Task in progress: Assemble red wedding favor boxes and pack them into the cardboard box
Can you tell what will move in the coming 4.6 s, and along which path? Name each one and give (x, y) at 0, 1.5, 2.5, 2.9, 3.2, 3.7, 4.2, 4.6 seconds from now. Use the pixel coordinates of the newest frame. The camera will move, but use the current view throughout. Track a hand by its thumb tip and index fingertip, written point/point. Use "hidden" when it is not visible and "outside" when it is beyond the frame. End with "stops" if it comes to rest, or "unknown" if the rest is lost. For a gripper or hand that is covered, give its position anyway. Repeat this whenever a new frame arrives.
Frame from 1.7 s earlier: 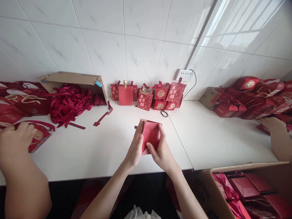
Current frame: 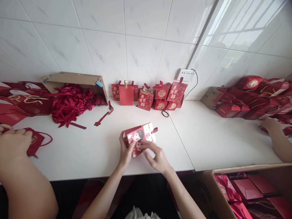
red favor box with cartoon couple: (139, 139) (140, 145) stops
right hand: (145, 151)/(140, 147) (156, 144)/(155, 144) (156, 141)/(156, 141) (157, 142)/(157, 145) (159, 142)/(156, 145) (156, 141)/(155, 143) stops

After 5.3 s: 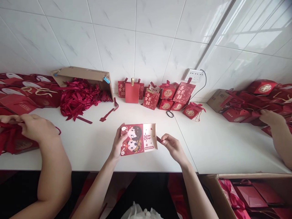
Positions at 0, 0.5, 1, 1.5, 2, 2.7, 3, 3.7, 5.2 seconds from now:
red favor box with cartoon couple: (138, 139) (139, 140) (139, 140) (144, 134) (143, 132) (131, 134) (126, 139) (101, 122) (135, 138)
right hand: (162, 139)/(162, 143) (156, 142)/(159, 130) (151, 142)/(148, 137) (155, 146)/(154, 149) (148, 144)/(146, 145) (142, 135)/(136, 135) (139, 134)/(131, 134) (144, 135)/(141, 135) (146, 152)/(152, 130)

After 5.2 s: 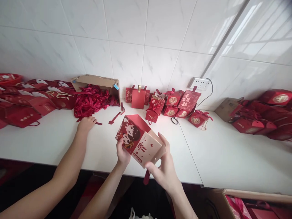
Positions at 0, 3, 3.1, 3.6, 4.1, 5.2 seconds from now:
red favor box with cartoon couple: (139, 141) (138, 145) (134, 139) (138, 132) (138, 135) (145, 132)
left hand: (121, 136)/(126, 130) (139, 165)/(127, 124) (135, 159)/(117, 122) (142, 148)/(132, 128) (134, 155)/(129, 132) (130, 133)/(133, 130)

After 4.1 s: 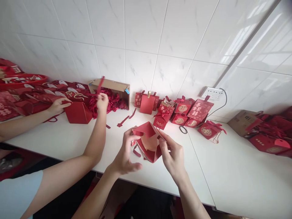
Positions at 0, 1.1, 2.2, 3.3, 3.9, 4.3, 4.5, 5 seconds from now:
red favor box with cartoon couple: (149, 142) (155, 139) (155, 145) (153, 145) (150, 143) (150, 145) (150, 145) (150, 148)
left hand: (145, 162)/(140, 137) (140, 138)/(143, 135) (146, 146)/(149, 151) (142, 137)/(145, 134) (140, 145)/(147, 136) (137, 144)/(143, 138) (138, 149)/(137, 135) (136, 148)/(138, 146)
right hand: (162, 139)/(157, 139) (167, 138)/(168, 131) (165, 136)/(167, 140) (171, 146)/(160, 145) (155, 140)/(158, 137) (160, 136)/(160, 136) (161, 136)/(161, 136) (160, 137)/(159, 138)

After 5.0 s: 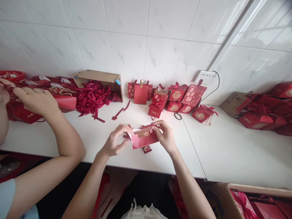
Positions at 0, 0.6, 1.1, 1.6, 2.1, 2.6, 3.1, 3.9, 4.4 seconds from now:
red favor box with cartoon couple: (144, 136) (145, 137) (145, 137) (145, 137) (148, 144) (149, 147) (152, 149) (152, 141) (152, 142)
left hand: (130, 138)/(132, 136) (132, 138)/(131, 139) (132, 137)/(131, 136) (131, 138)/(131, 137) (129, 149)/(131, 143) (129, 152)/(132, 145) (130, 153)/(136, 143) (146, 145)/(150, 140) (147, 145)/(150, 146)
right hand: (154, 126)/(153, 126) (154, 127)/(153, 128) (155, 128)/(153, 129) (156, 130)/(154, 132) (165, 138)/(163, 139) (169, 143)/(166, 143) (170, 146)/(168, 147) (168, 141)/(167, 143) (160, 140)/(155, 140)

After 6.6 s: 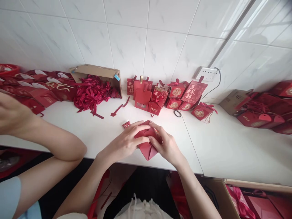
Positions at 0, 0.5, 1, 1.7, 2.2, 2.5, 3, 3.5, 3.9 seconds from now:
red favor box with cartoon couple: (148, 140) (146, 139) (148, 134) (148, 131) (142, 156) (139, 150) (141, 148) (143, 144) (136, 150)
left hand: (140, 139)/(149, 141) (139, 137)/(148, 137) (144, 140)/(139, 118) (144, 141)/(147, 128) (141, 159)/(146, 147) (137, 153)/(145, 140) (138, 127)/(146, 136) (137, 145)/(140, 148) (124, 150)/(134, 140)
right hand: (150, 137)/(148, 123) (153, 138)/(144, 125) (146, 156)/(160, 124) (158, 162)/(155, 148) (143, 164)/(141, 141) (142, 147)/(141, 138) (147, 148)/(147, 147) (146, 149)/(146, 147) (146, 160)/(145, 162)

